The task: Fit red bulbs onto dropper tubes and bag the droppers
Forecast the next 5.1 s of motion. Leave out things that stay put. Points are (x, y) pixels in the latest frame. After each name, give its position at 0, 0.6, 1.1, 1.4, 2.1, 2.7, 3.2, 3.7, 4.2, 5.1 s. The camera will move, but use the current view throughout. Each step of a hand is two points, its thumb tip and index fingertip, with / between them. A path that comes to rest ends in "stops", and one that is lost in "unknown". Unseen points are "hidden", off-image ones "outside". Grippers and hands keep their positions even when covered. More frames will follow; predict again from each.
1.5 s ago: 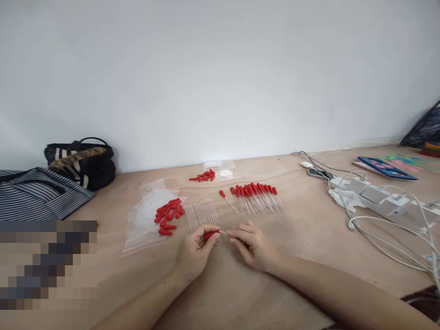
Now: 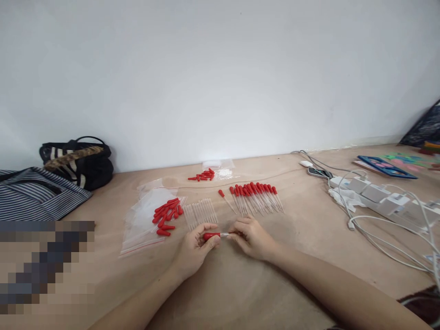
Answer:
red rubber bulb: (211, 236) (225, 193) stops
clear dropper tube: (228, 236) (230, 198) hidden hidden hidden (233, 203) stops
red rubber bulb: hidden hidden hidden hidden hidden (215, 232) (212, 234) (211, 236) (212, 238) (212, 216)
clear dropper tube: hidden hidden (214, 212) (212, 208) (231, 204) (231, 228) (228, 233) (227, 236) (227, 237) (229, 220)
left hand: (219, 237)/(217, 229) (176, 225)/(174, 221) (172, 226)/(170, 228) (172, 232)/(168, 228) (162, 236)/(164, 232) (219, 238)/(221, 234) (218, 236)/(220, 233) (219, 239)/(220, 233) (220, 242)/(222, 236) (206, 232)/(201, 215)
right hand: (230, 236)/(230, 238) (232, 197)/(234, 202) (225, 197)/(228, 199) (212, 208)/(218, 210) (234, 206)/(235, 211) (239, 232)/(228, 229) (234, 236)/(227, 237) (234, 237)/(226, 238) (234, 238)/(225, 240) (238, 224)/(238, 227)

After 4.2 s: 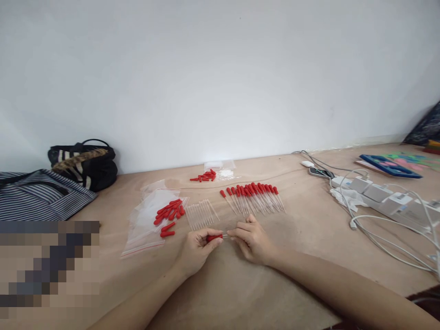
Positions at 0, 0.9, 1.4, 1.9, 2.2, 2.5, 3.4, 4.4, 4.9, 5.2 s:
red rubber bulb: (214, 237) (214, 215) (250, 193) hidden hidden hidden hidden hidden hidden hidden
clear dropper tube: (229, 237) (230, 220) hidden hidden hidden hidden hidden hidden hidden hidden
red rubber bulb: (167, 234) (167, 234) (170, 233) (169, 231) (169, 232) (191, 225) (213, 226) (214, 238) stops
clear dropper tube: (214, 211) (214, 211) (214, 211) (214, 211) (212, 207) (212, 198) (227, 229) (229, 238) stops
left hand: (222, 241)/(224, 236) (208, 231)/(203, 215) (169, 233)/(167, 229) (172, 232)/(167, 230) (169, 232)/(170, 234) (192, 227)/(193, 226) (218, 232)/(221, 228) (222, 240)/(225, 236) (221, 241)/(222, 235) (219, 240)/(221, 234)
right hand: (235, 237)/(227, 239) (240, 223)/(239, 226) (251, 200)/(252, 207) (237, 202)/(240, 205) (216, 211)/(218, 204) (219, 209)/(216, 205) (236, 232)/(231, 235) (237, 238)/(231, 240) stops

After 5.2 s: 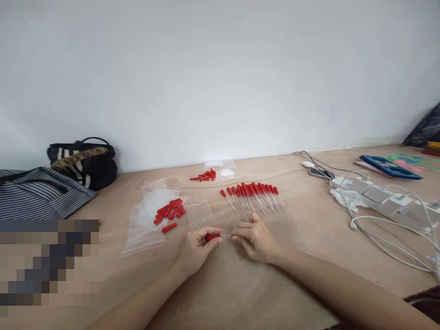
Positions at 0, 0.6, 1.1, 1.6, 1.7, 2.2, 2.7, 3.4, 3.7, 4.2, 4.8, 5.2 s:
red rubber bulb: (212, 237) (213, 232) (213, 235) (213, 236) (213, 237) (227, 195) (227, 192) (216, 195) (214, 199) stops
clear dropper tube: (228, 237) (228, 231) (227, 234) (226, 233) (225, 234) (231, 201) (229, 203) (226, 206) stops
red rubber bulb: (169, 227) (169, 227) (169, 227) (169, 227) (169, 227) (170, 225) (171, 223) (189, 221) (202, 226) (217, 230) (216, 234) (217, 237)
clear dropper tube: hidden hidden hidden hidden hidden (209, 211) (209, 211) (207, 205) (231, 205) (233, 229) (231, 235) (232, 235)
assembled dropper with red bulb: (227, 199) (227, 199) (227, 199) (227, 199) (227, 199) (227, 199) (227, 199) (211, 202) (214, 204) stops
left hand: (219, 239)/(222, 234) (219, 237)/(220, 228) (221, 238)/(220, 234) (217, 237)/(223, 236) (217, 238)/(224, 236) (174, 223)/(171, 221) (171, 224)/(169, 228) (192, 223)/(194, 222) (206, 229)/(209, 225) (221, 233)/(224, 231) (223, 236)/(224, 232) (224, 240)/(226, 235)
right hand: (236, 236)/(230, 239) (234, 231)/(230, 236) (234, 233)/(228, 237) (235, 235)/(229, 238) (234, 236)/(229, 239) (233, 198)/(235, 202) (227, 199)/(230, 200) (210, 204)/(214, 210) (234, 210)/(232, 212) (243, 234)/(237, 235) (239, 238)/(235, 239) (240, 236)/(236, 238)

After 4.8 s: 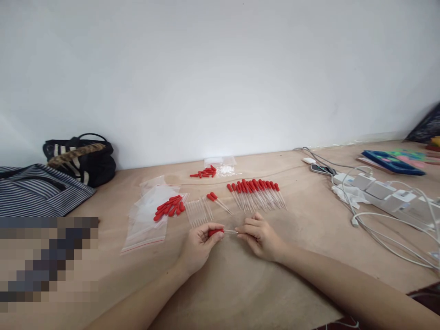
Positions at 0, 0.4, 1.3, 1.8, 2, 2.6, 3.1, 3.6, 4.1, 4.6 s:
red rubber bulb: (216, 231) (217, 234) (212, 235) (226, 196) (224, 192) stops
clear dropper tube: (232, 232) (232, 232) (228, 235) (236, 202) (228, 198) hidden hidden hidden (232, 202) (232, 202)
red rubber bulb: hidden hidden hidden hidden hidden (173, 212) (199, 219) (203, 220) (220, 228) (217, 224)
clear dropper tube: hidden hidden hidden hidden (207, 208) (207, 208) (204, 203) (229, 200) (235, 218) (233, 226)
left hand: (223, 233)/(224, 229) (225, 236)/(226, 232) (225, 238)/(222, 219) (190, 213)/(191, 212) (176, 213)/(174, 209) (179, 212)/(176, 215) (192, 225)/(193, 228) (200, 220)/(199, 217) (217, 230)/(216, 231) (220, 227)/(221, 224)
right hand: (240, 235)/(235, 236) (240, 233)/(236, 234) (234, 233)/(230, 236) (238, 204)/(240, 210) (231, 196)/(233, 202) (212, 204)/(216, 206) (206, 206)/(210, 207) (234, 207)/(235, 211) (245, 226)/(243, 228) (240, 233)/(233, 232)

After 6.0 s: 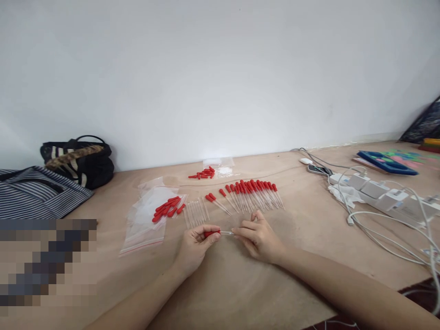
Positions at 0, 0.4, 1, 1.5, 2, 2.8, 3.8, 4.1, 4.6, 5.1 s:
red rubber bulb: (212, 234) (213, 234) (218, 233) (219, 234) (224, 197) (218, 193) stops
clear dropper tube: (228, 233) (227, 233) (229, 233) (228, 233) (234, 206) hidden (227, 204) stops
red rubber bulb: (181, 209) (181, 209) (181, 209) (181, 209) (180, 209) (180, 209) (215, 230) stops
clear dropper tube: hidden hidden hidden (204, 209) (204, 209) (203, 208) (234, 224) (231, 226) (228, 225) (228, 228)
left hand: (221, 236)/(220, 231) (222, 237)/(221, 232) (217, 233)/(223, 232) (220, 232)/(221, 236) (201, 221)/(197, 209) (180, 211)/(177, 209) (213, 231)/(222, 229) (216, 230)/(221, 230) (215, 227)/(218, 228) (215, 230)/(218, 227)
right hand: (240, 235)/(232, 237) (240, 234)/(233, 239) (237, 232)/(234, 235) (235, 233)/(232, 235) (236, 208)/(236, 212) (209, 204)/(213, 206) (251, 224)/(237, 221) (244, 227)/(237, 228) (238, 228)/(236, 232) (238, 234)/(228, 233)

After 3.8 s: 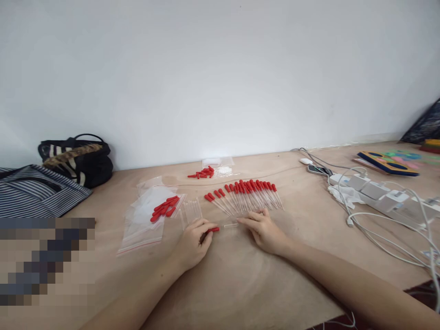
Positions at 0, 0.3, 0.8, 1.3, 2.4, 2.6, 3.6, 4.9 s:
red rubber bulb: (213, 230) (212, 229) (211, 227) (210, 229) (209, 231) (210, 231) (230, 190) hidden
clear dropper tube: (232, 225) (229, 227) (227, 226) (226, 229) (224, 229) (224, 228) hidden hidden
left hand: (212, 231)/(220, 229) (215, 230)/(220, 230) (214, 227)/(217, 229) (213, 230)/(217, 227) (214, 233)/(215, 215) (214, 234)/(218, 229) (181, 215)/(180, 207) (171, 209)/(169, 210)
right hand: (250, 224)/(236, 221) (243, 227)/(236, 228) (237, 229)/(235, 232) (237, 235)/(227, 233) (232, 229)/(226, 230) (234, 227)/(227, 229) (231, 197)/(233, 203) (197, 207)/(201, 208)

